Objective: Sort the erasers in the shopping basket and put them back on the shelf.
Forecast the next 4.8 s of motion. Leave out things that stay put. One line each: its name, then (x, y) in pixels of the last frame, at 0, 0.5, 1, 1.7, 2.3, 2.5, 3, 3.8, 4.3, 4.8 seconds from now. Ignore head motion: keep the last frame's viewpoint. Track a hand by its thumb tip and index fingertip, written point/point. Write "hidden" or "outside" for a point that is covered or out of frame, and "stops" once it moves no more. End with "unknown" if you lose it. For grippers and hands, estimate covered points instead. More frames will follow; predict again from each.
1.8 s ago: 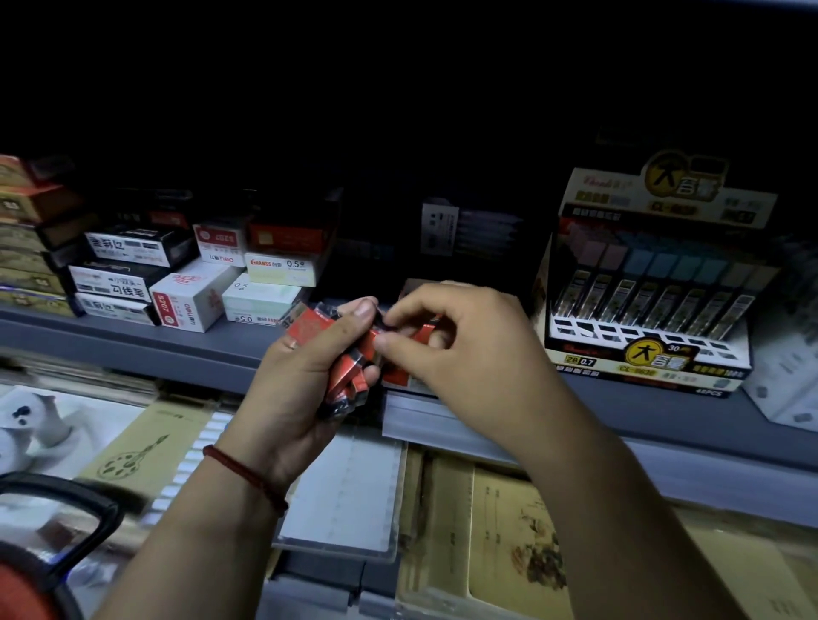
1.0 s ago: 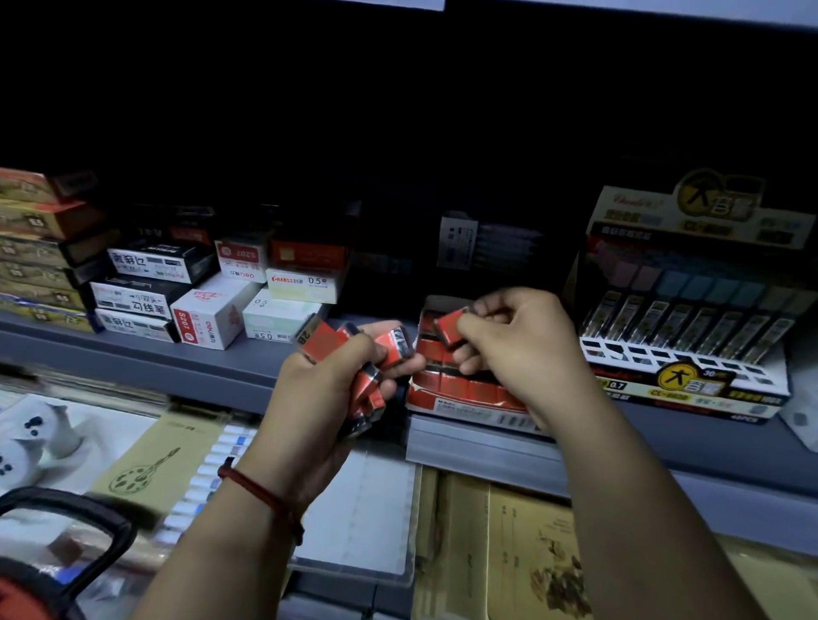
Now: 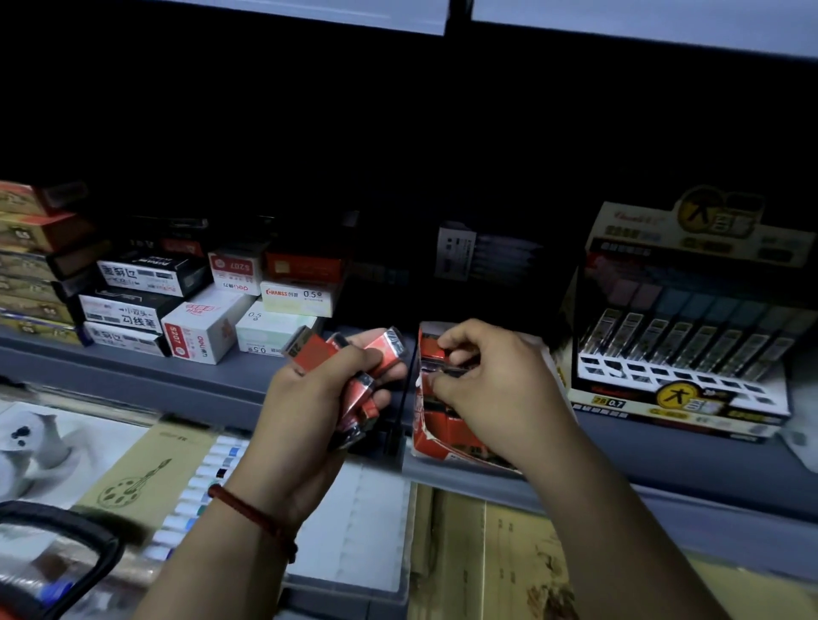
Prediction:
bunch of red wrapped erasers: (350, 381) (349, 379) (347, 383) (355, 386) (348, 392) (348, 393) (375, 403) stops
red wrapped eraser: (385, 349) (386, 346) (384, 350) (397, 346) (466, 354) (458, 348) stops
red wrapped eraser: hidden hidden hidden hidden hidden hidden (363, 362) (485, 348) (488, 352) hidden
red wrapped eraser: hidden hidden hidden hidden hidden hidden hidden (342, 359) (342, 359) (362, 363)
left hand: (381, 350)/(394, 339) (381, 349)/(393, 340) (379, 354)/(392, 346) (389, 351)/(397, 336) (383, 335)/(364, 351) (380, 335)/(362, 362) (411, 361)/(413, 375) (385, 355)/(404, 352) (383, 356)/(403, 350) (363, 315)/(409, 342)
right hand: (431, 373)/(435, 343) (421, 368)/(424, 328) (448, 362)/(459, 352) (436, 322)/(429, 345) (477, 342)/(467, 325) (465, 346)/(471, 331) (374, 348)/(361, 336) (498, 329)/(501, 327) (503, 335)/(516, 350) (444, 328)/(441, 330)

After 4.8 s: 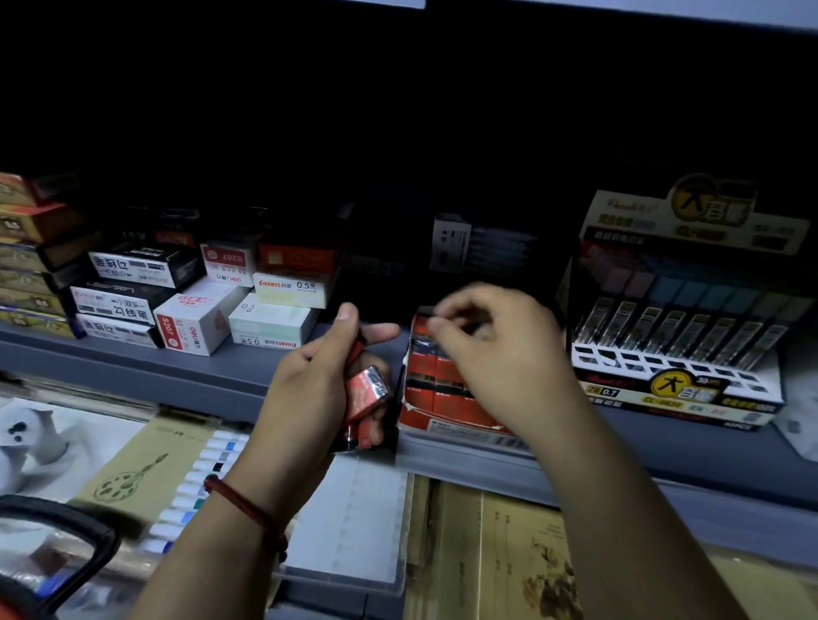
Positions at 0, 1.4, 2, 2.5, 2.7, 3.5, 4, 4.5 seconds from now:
red wrapped eraser: (354, 352) (500, 339) (500, 342) (501, 343) (501, 343) (501, 343) hidden hidden
red wrapped eraser: hidden (355, 381) (365, 370) (528, 341) (524, 341) (523, 348) hidden hidden
red wrapped eraser: hidden hidden hidden (352, 406) (352, 407) (352, 407) (347, 385) (404, 328)
left hand: (355, 303)/(402, 331) (318, 291)/(395, 331) (329, 290)/(386, 320) (322, 293)/(371, 324) (320, 293)/(369, 326) (321, 295)/(369, 325) (282, 286)/(351, 313) (386, 331)/(402, 320)
right hand: (437, 318)/(434, 320) (516, 351)/(500, 333) (365, 353)/(372, 356) (550, 326)/(537, 306) (542, 321)/(547, 321) (535, 347)/(527, 355) (337, 412)/(359, 390) (414, 337)/(418, 328)

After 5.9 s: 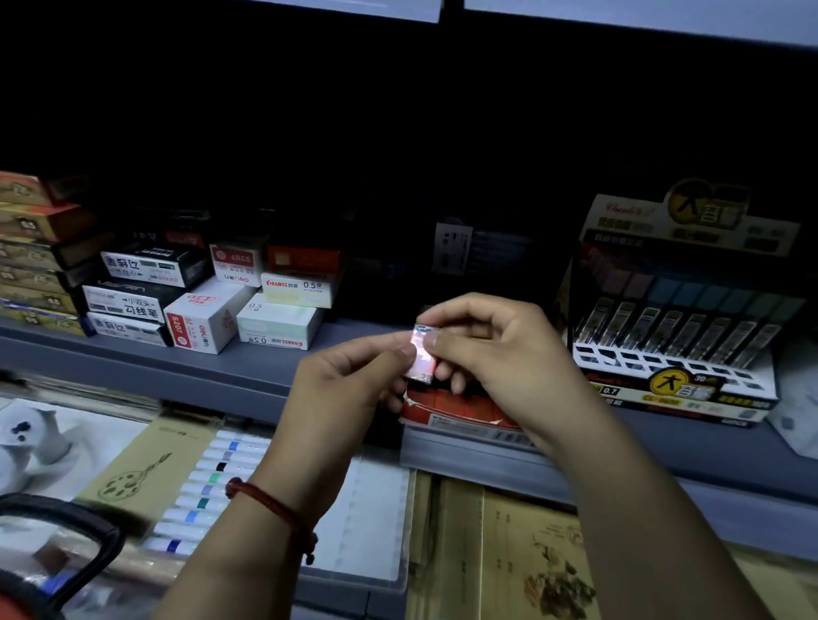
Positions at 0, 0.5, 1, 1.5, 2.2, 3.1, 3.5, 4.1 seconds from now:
red wrapped eraser: (422, 354) (450, 361) hidden hidden hidden hidden hidden hidden
left hand: (408, 351)/(421, 339) (417, 370)/(419, 347) (333, 474)/(329, 399) outside unknown
right hand: (429, 335)/(423, 326) (462, 348)/(462, 344) (377, 428)/(381, 373) outside/(125, 555) unknown

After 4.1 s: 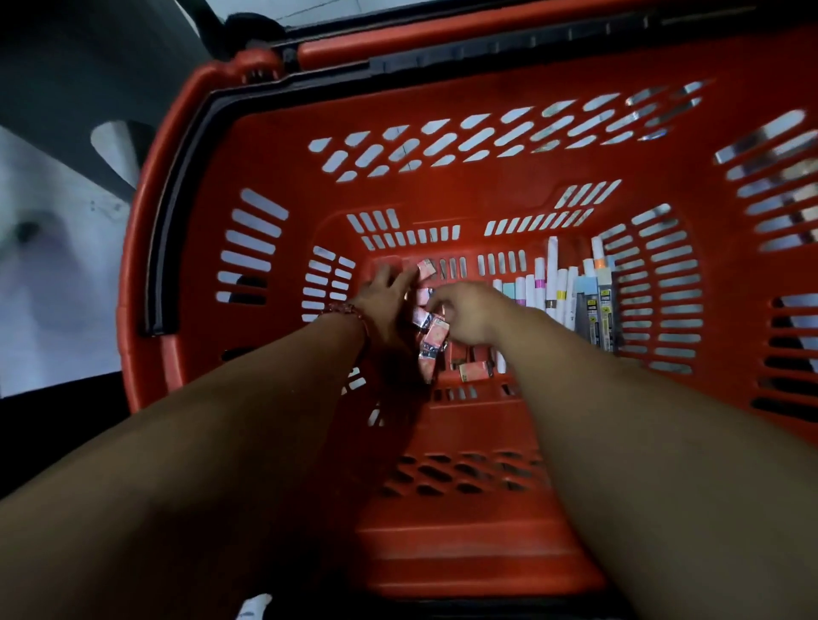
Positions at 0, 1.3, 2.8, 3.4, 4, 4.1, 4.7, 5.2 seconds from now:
bunch of red wrapped erasers: (426, 320) (444, 346) (390, 286) hidden hidden hidden hidden hidden
left hand: (409, 356)/(411, 264) (459, 387)/(449, 332) (409, 299)/(415, 274) unknown
right hand: (455, 322)/(426, 308) (471, 347)/(458, 353) (472, 281)/(472, 290) outside unknown

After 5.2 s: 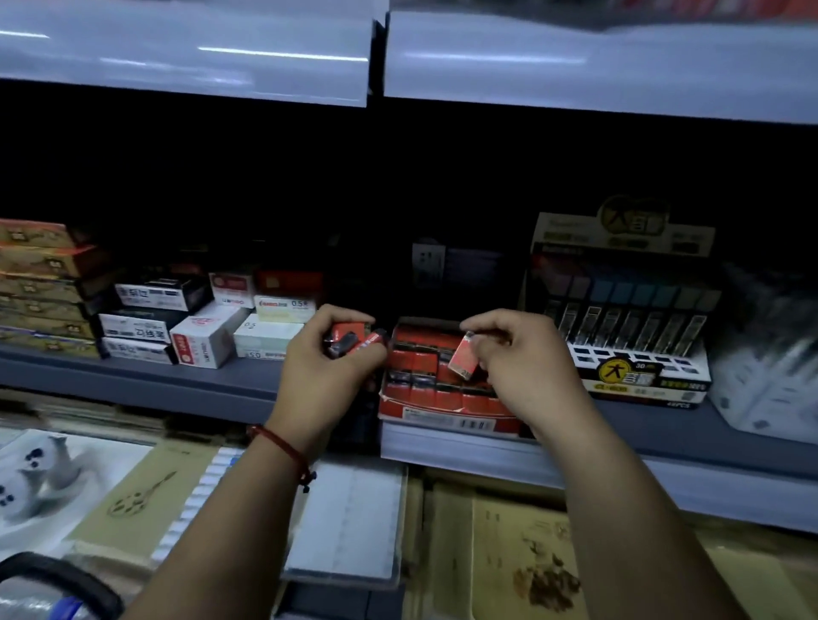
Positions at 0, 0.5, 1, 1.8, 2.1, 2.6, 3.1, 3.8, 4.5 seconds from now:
bunch of red wrapped erasers: (353, 340) (357, 344) (355, 349) (366, 343) (395, 344) (385, 351) (345, 345) (357, 348) (358, 351)
red wrapped eraser: (465, 357) (448, 367) (448, 367) (448, 368) (448, 368) (448, 368) (448, 368) hidden hidden
red wrapped eraser: hidden (368, 348) (370, 353) (487, 368) (473, 365) (473, 368) (472, 371) hidden hidden
red wrapped eraser: hidden hidden hidden (372, 334) (405, 336) (409, 326) (495, 364) hidden hidden
red wrapped eraser: hidden hidden hidden hidden hidden hidden hidden (377, 346) (397, 388)
left hand: (382, 349)/(372, 325) (394, 354)/(373, 325) (402, 359)/(378, 332) (406, 352)/(392, 330) (433, 358)/(429, 326) (428, 358)/(418, 289) (384, 342)/(369, 307) (385, 364)/(381, 317) (380, 345)/(379, 323)
right hand: (480, 335)/(459, 324) (451, 344)/(447, 337) (396, 339)/(378, 331) (491, 348)/(479, 335) (473, 348)/(469, 337) (420, 332)/(424, 319) (505, 355)/(509, 371) (363, 349)/(356, 341) (394, 370)/(411, 379)

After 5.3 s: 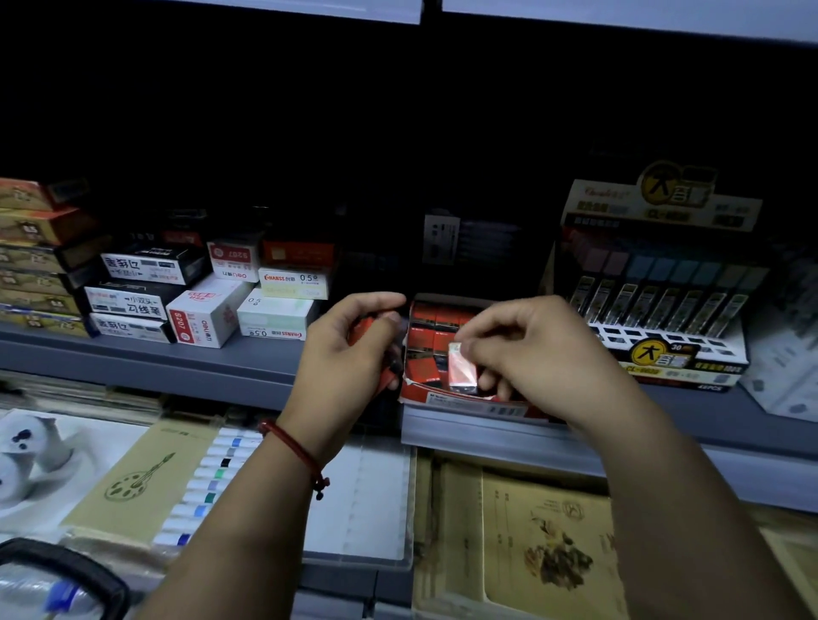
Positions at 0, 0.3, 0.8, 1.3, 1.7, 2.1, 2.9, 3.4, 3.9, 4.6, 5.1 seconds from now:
bunch of red wrapped erasers: (374, 343) (376, 345) (384, 323) (393, 324) (405, 324) hidden hidden hidden hidden hidden hidden
red wrapped eraser: (463, 366) (446, 374) (447, 374) (447, 374) (447, 374) (447, 374) (447, 374) (447, 374) (447, 374) hidden hidden
red wrapped eraser: hidden hidden (426, 331) (478, 380) (480, 380) (481, 380) (481, 380) (481, 380) (481, 380) hidden hidden
red wrapped eraser: hidden hidden hidden hidden (435, 317) (487, 330) (498, 361) (505, 380) (505, 380) hidden hidden
red wrapped eraser: hidden hidden hidden hidden hidden (409, 326) (473, 339) (534, 363) (533, 384) hidden hidden
left hand: (392, 318)/(407, 302) (379, 360)/(395, 296) (410, 341)/(414, 282) (428, 330)/(417, 281) (437, 355)/(423, 286) (443, 353)/(429, 295) (502, 371)/(476, 289) (489, 399)/(466, 344) (478, 409)/(440, 331) (386, 487)/(360, 371) outside
right hand: (468, 342)/(459, 346) (442, 360)/(456, 357) (440, 323)/(435, 323) (473, 359)/(479, 369) (429, 314)/(431, 340) (503, 322)/(504, 327) (481, 311)/(484, 335) (529, 345)/(535, 336) (535, 372)/(534, 383) (445, 429)/(444, 355) outside

